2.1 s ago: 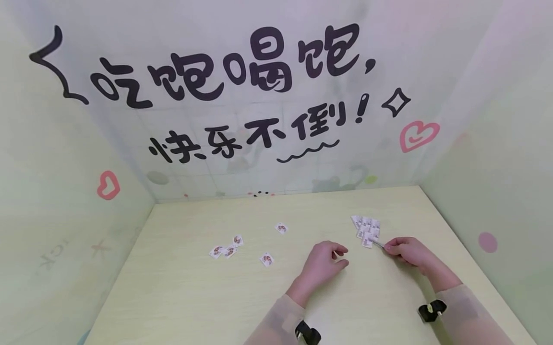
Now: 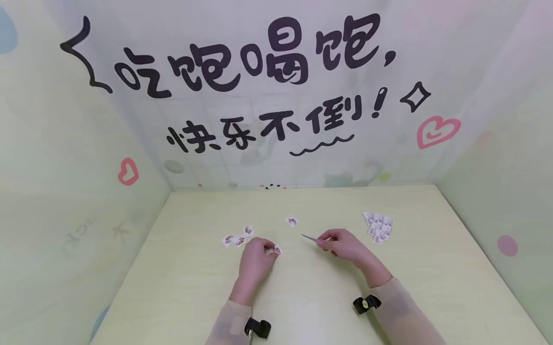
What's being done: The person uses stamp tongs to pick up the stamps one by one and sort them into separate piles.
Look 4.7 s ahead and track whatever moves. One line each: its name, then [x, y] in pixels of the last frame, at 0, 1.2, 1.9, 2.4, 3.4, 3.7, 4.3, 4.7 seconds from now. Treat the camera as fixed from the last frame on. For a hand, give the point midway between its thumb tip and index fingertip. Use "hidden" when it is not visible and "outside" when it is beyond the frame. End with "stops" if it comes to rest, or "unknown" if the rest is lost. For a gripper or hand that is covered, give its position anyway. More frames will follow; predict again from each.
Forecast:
metal stamp tongs: [311, 239] [288, 249] [288, 249] [301, 248] [301, 247] [305, 245] [325, 232] [331, 228]
white stamp with red picture: [276, 250] [276, 252] [280, 250] [291, 248] [291, 248] [295, 245] [315, 230] [321, 226]
left hand: [267, 250] [267, 251] [267, 249] [284, 247] [283, 248] [284, 244] [285, 240] [288, 234]
right hand: [307, 243] [284, 251] [286, 251] [298, 250] [299, 250] [302, 247] [321, 236] [326, 231]

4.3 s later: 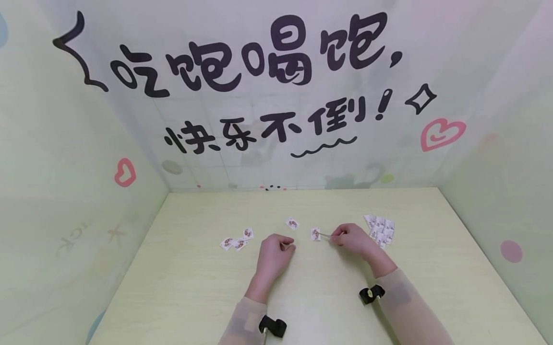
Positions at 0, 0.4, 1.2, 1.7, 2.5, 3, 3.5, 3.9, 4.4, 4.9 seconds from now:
metal stamp tongs: [327, 236] [332, 232] [335, 232] [335, 232] [339, 235] [336, 229] [310, 224] [303, 223] stops
left hand: [285, 244] [288, 237] [286, 224] stops
right hand: [322, 239] [327, 235] [330, 234] [331, 235] [334, 238] [330, 233] [304, 227] [298, 225] stops

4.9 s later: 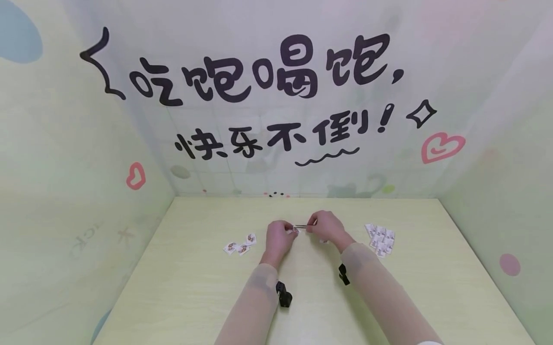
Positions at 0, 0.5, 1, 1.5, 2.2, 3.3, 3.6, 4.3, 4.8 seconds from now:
metal stamp tongs: [303, 226] [303, 227] [303, 228] [308, 235] [311, 242] [311, 242] [312, 244] [340, 245] [343, 245]
white stamp with red picture: [295, 230] [294, 230] [296, 230] [299, 233] [302, 241] [301, 240] [303, 240] [330, 241] [333, 242]
left hand: [287, 230] [287, 229] [287, 229] [289, 232] [293, 240] [294, 239] [293, 237] [314, 238] [318, 239]
right hand: [298, 229] [298, 230] [299, 230] [303, 238] [306, 245] [307, 246] [308, 247] [335, 248] [338, 249]

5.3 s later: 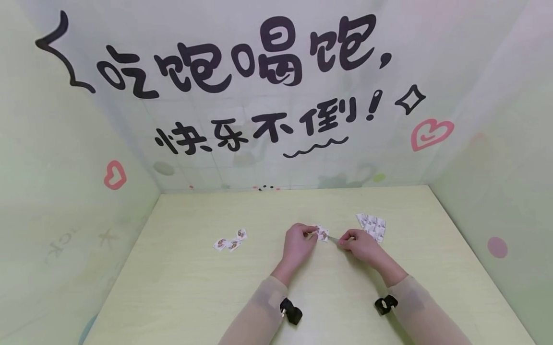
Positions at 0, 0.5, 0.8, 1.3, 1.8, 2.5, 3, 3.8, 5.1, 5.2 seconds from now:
metal stamp tongs: [335, 240] [335, 241] [335, 241] [335, 240] [336, 241] [326, 232] [279, 238] [255, 231] [250, 235] [250, 235]
left hand: [308, 232] [306, 231] [286, 227] [236, 227] [225, 233] [232, 234] stops
right hand: [330, 243] [330, 244] [329, 245] [331, 243] [332, 246] [322, 237] [276, 240] [248, 235] [245, 239] [245, 239]

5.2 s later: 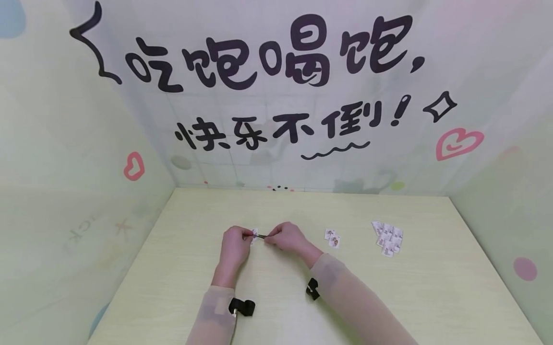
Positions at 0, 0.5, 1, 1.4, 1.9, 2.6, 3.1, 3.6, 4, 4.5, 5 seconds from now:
metal stamp tongs: [264, 236] [264, 236] [273, 234] [296, 249] [300, 254] stops
white stamp with red picture: [256, 234] [255, 235] [263, 231] [286, 245] [289, 249] stops
left hand: [245, 235] [244, 235] [249, 230] [275, 242] [279, 250] stops
right hand: [258, 240] [259, 239] [269, 239] [291, 253] [295, 257] stops

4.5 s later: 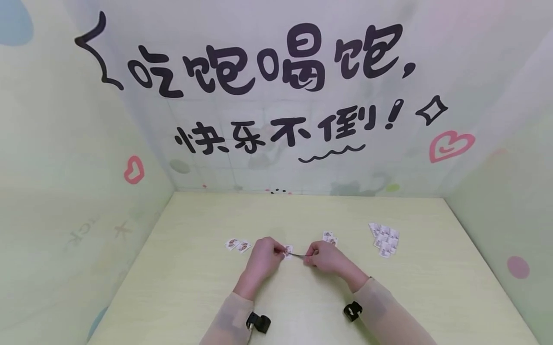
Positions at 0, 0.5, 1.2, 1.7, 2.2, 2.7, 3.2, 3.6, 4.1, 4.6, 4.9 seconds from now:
metal stamp tongs: [298, 256] [299, 256] [301, 255] [312, 255] [319, 254] [326, 249] [340, 248] stops
white stamp with red picture: [288, 252] [288, 251] [289, 251] [299, 250] [306, 252] [314, 246] [326, 245] stops
left hand: [276, 253] [277, 253] [277, 254] [277, 252] [262, 244] [232, 242] stops
right hand: [296, 260] [296, 259] [297, 259] [309, 258] [315, 258] [322, 252] [334, 250] [334, 249] [333, 248] [334, 249] [330, 249]

